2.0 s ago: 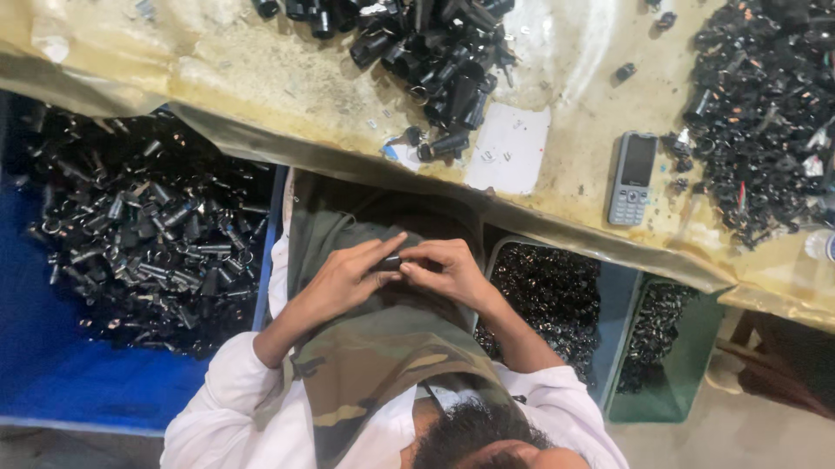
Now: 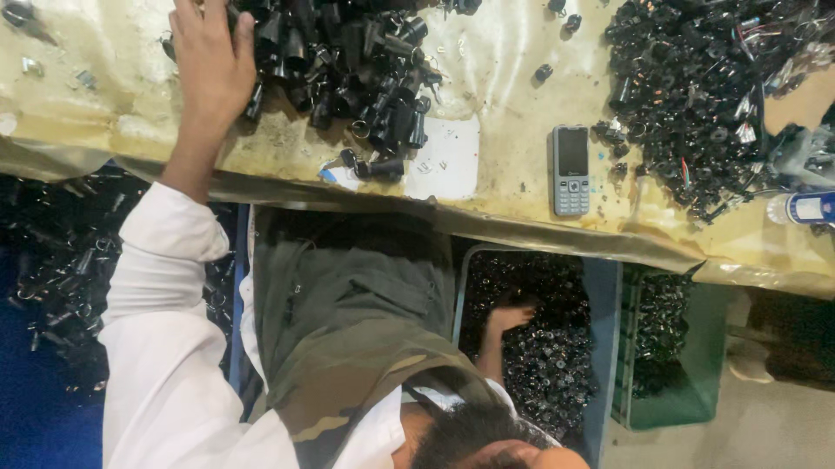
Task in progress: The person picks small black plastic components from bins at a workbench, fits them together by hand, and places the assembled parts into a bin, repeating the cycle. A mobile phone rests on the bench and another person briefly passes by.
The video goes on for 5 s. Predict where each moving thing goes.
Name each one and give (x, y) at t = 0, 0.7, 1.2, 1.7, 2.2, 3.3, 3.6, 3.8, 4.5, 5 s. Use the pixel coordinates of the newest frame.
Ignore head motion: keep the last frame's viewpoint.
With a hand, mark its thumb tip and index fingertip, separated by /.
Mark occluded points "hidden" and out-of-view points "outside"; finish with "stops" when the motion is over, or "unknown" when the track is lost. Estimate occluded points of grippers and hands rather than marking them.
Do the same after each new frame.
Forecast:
black lock barrel: hidden (201, 85) (201, 85) (201, 85) (210, 109) (349, 267) (338, 263) (328, 264) (346, 257) (362, 263)
handful of small black plastic inserts: hidden hidden hidden (525, 291) (525, 301) (414, 261) (544, 178) (647, 130) (412, 264) (406, 258)
left hand: (251, 4)/outside (428, 180)/(436, 135) (387, 171)/(385, 163) (195, 126)/(206, 87) (213, 125)/(196, 89) (372, 285)/(375, 236) (358, 280)/(360, 234) (349, 280)/(348, 237) (363, 273)/(364, 236) (369, 278)/(374, 227)
right hand: (523, 262)/(563, 285) (462, 242)/(491, 238) (472, 252)/(485, 236) (547, 265)/(533, 258) (546, 283)/(548, 269) (423, 238)/(408, 241) (554, 156)/(536, 149) (671, 101)/(680, 85) (425, 248)/(410, 252) (381, 249)/(389, 249)

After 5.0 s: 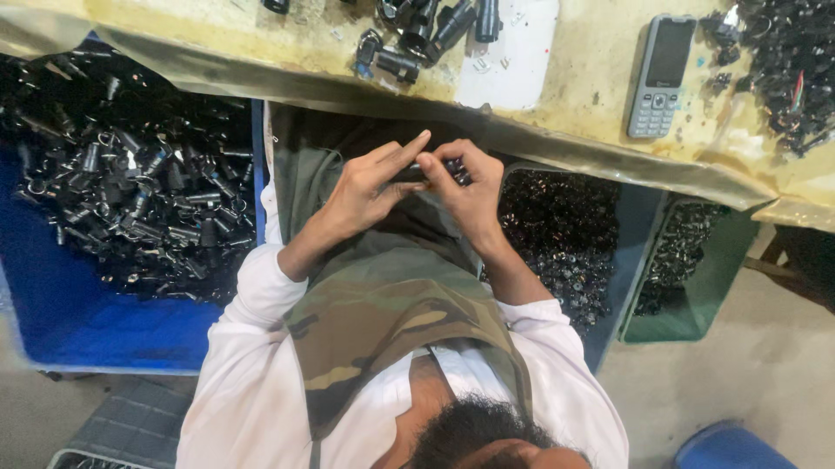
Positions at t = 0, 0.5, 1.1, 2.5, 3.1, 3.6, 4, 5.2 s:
black lock barrel: (408, 173) (397, 208) hidden hidden hidden hidden hidden hidden
black lock barrel: (397, 65) (397, 65) (397, 65) (368, 123) (405, 153) (394, 186) hidden hidden
black lock barrel: (275, 4) (275, 4) (275, 4) (275, 4) (275, 4) (275, 4) (275, 4) (375, 168)
handful of small black plastic inserts: (455, 171) (441, 203) (438, 197) (435, 195) (454, 151) (445, 184) (464, 195) (436, 167)
left hand: (411, 189)/(424, 132) (409, 222)/(415, 174) (370, 122)/(383, 95) (385, 146)/(383, 84) (418, 172)/(419, 104) (407, 200)/(409, 149) (219, 147)/(192, 133) (395, 185)/(398, 131)
right hand: (429, 158)/(436, 158) (414, 203)/(413, 196) (437, 183)/(431, 174) (441, 173)/(421, 160) (427, 132)/(437, 131) (410, 183)/(405, 175) (471, 156)/(441, 159) (408, 169)/(409, 157)

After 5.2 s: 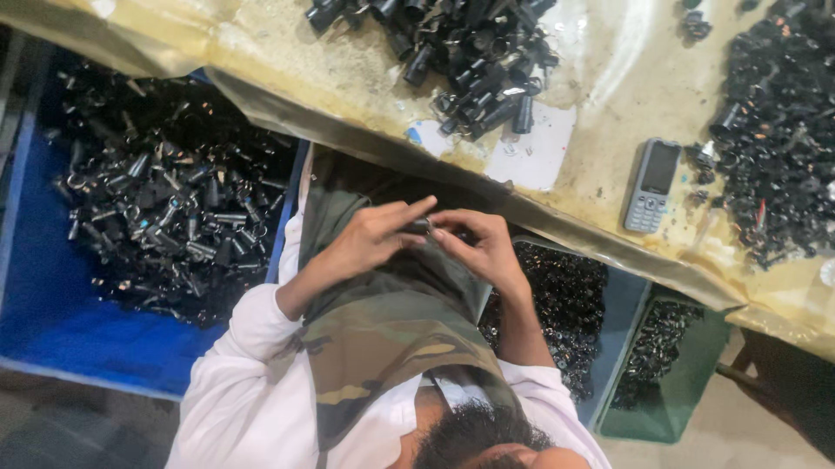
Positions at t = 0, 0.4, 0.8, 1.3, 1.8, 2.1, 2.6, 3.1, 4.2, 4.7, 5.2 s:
black lock barrel: (324, 14) (324, 14) (324, 14) (324, 14) (328, 28) (331, 37) (413, 222) (396, 230) hidden hidden hidden
black lock barrel: hidden hidden hidden hidden hidden hidden (332, 19) (332, 19) (374, 71) (410, 243) (412, 239)
handful of small black plastic inserts: (459, 234) (461, 242) (457, 243) (448, 243) (439, 244) (446, 254) (453, 225) hidden (493, 287) (444, 263) (450, 250)
left hand: (421, 243)/(436, 199) (421, 248)/(430, 208) (419, 248)/(435, 208) (292, 195)/(276, 178) unknown
right hand: (434, 232)/(437, 222) (436, 240)/(435, 225) (438, 236)/(440, 227) (458, 221)/(438, 214) (448, 240)/(428, 233) (461, 246)/(444, 240) (434, 225)/(439, 215) (425, 227)/(420, 217) (513, 272)/(483, 266) (449, 253)/(448, 248) (430, 244)/(432, 232)

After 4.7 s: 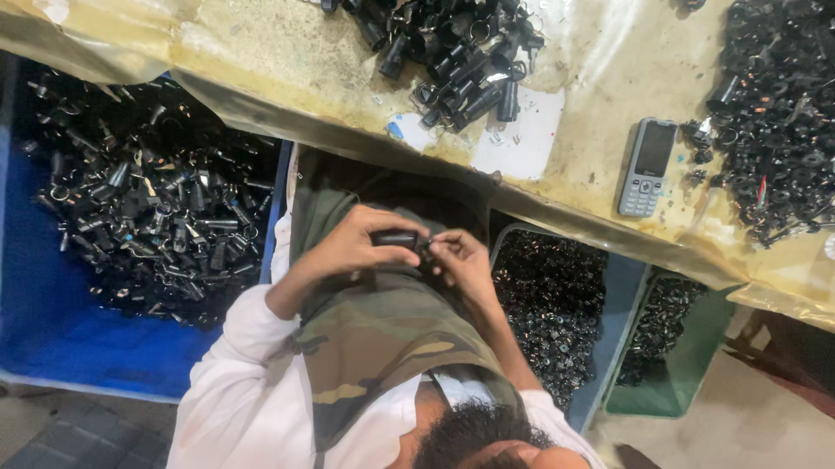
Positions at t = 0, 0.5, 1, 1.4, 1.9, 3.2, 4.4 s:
black lock barrel: hidden hidden hidden hidden hidden (410, 206) (318, 159)
handful of small black plastic inserts: (434, 255) (438, 243) (433, 235) (436, 241) hidden hidden hidden
left hand: (409, 263)/(422, 232) (400, 252)/(408, 202) (397, 252)/(406, 209) (395, 257)/(409, 220) (389, 253)/(397, 217) (429, 233)/(426, 189) (341, 150)/(330, 140)
right hand: (440, 245)/(439, 239) (417, 238)/(419, 226) (411, 234)/(412, 226) (415, 240)/(415, 233) (406, 230)/(401, 224) (434, 231)/(438, 224) (518, 266)/(518, 262)

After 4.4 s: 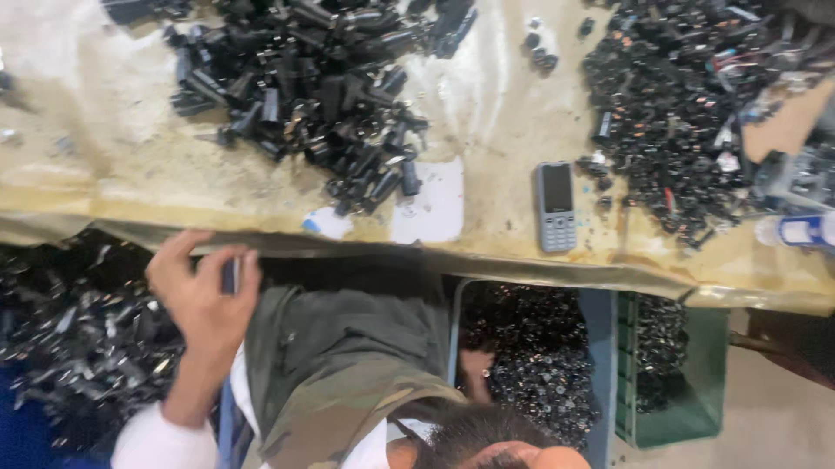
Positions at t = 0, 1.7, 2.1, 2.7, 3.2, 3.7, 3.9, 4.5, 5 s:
black lock barrel: hidden hidden hidden (219, 194) (321, 301) (312, 302) (323, 294) (348, 321) hidden
handful of small black plastic inserts: hidden hidden (479, 331) (489, 253) (373, 320) (386, 288) (370, 287) (383, 307) (393, 312)
left hand: (254, 259)/(239, 254) (213, 46)/(192, 7) (210, 109)/(189, 73) (234, 199)/(198, 170) (327, 311)/(313, 273) (335, 320)/(333, 276) (333, 315)/(334, 267) (352, 329)/(348, 291) (184, 300)/(165, 291)
right hand: (480, 320)/(480, 316) (499, 284)/(486, 270) (503, 298)/(487, 299) (488, 250)/(482, 239) (384, 305)/(367, 297) (364, 297)/(369, 290) (339, 293)/(349, 284) (359, 310)/(359, 308) (405, 294)/(392, 303)

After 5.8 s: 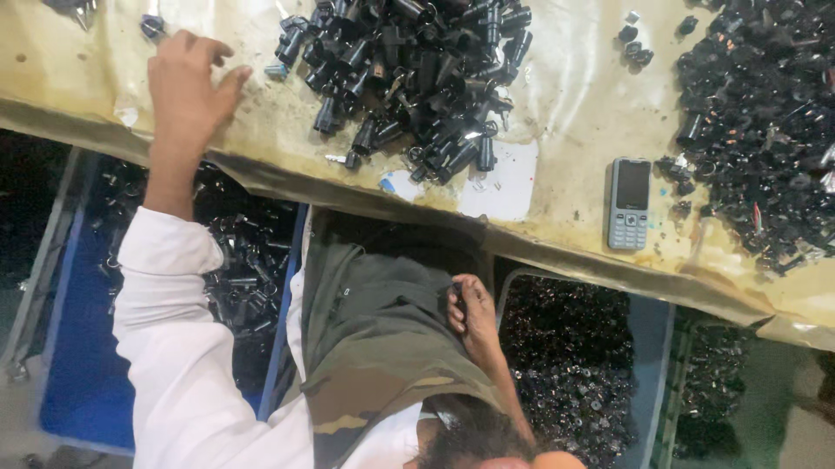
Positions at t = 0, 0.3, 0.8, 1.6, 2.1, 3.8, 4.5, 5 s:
black lock barrel: (326, 115) (326, 115) (326, 115) (325, 105) (400, 270) hidden hidden hidden
black lock barrel: (365, 135) (365, 135) (365, 135) (365, 135) (365, 135) (359, 128) (439, 276) (421, 266)
handful of small black plastic inserts: (459, 297) (456, 293) (453, 289) (443, 293) (437, 270) hidden hidden (456, 290)
small blue-grey lock cylinder: (277, 70) (270, 65) (237, 60) (171, 50) stops
left hand: (256, 63)/(235, 48) (297, 72)/(276, 51) (227, 41)/(208, 10) (347, 135)/(326, 101) (407, 286)/(409, 239) (362, 149)/(350, 116) (435, 293)/(454, 258) (424, 283)/(426, 246)
right hand: (471, 279)/(458, 282) (464, 274)/(454, 275) (459, 274)/(449, 272) (443, 285)/(434, 278) (416, 269)/(421, 261) (516, 228)/(488, 241) (453, 275)/(437, 280) (462, 284)/(457, 280)

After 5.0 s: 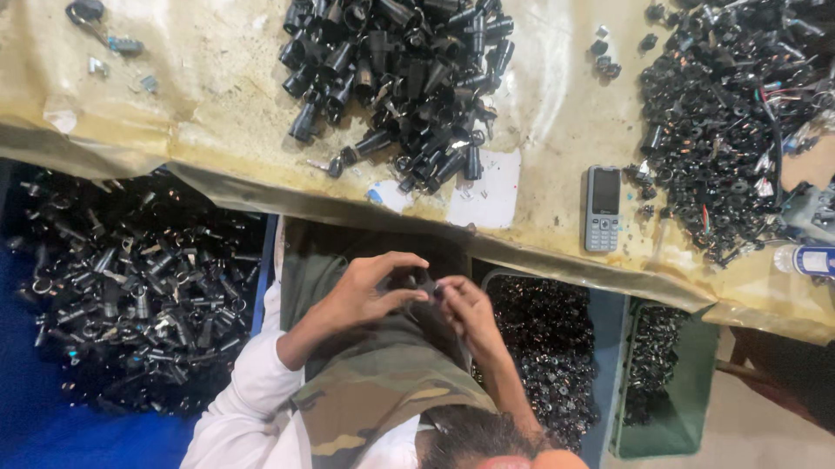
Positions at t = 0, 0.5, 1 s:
black lock barrel: (415, 279) (399, 291) (358, 297)
left hand: (419, 296)/(421, 259) (398, 305)/(404, 260) (375, 303)/(362, 284)
right hand: (447, 291)/(441, 286) (414, 283)/(417, 275) (380, 277)/(376, 281)

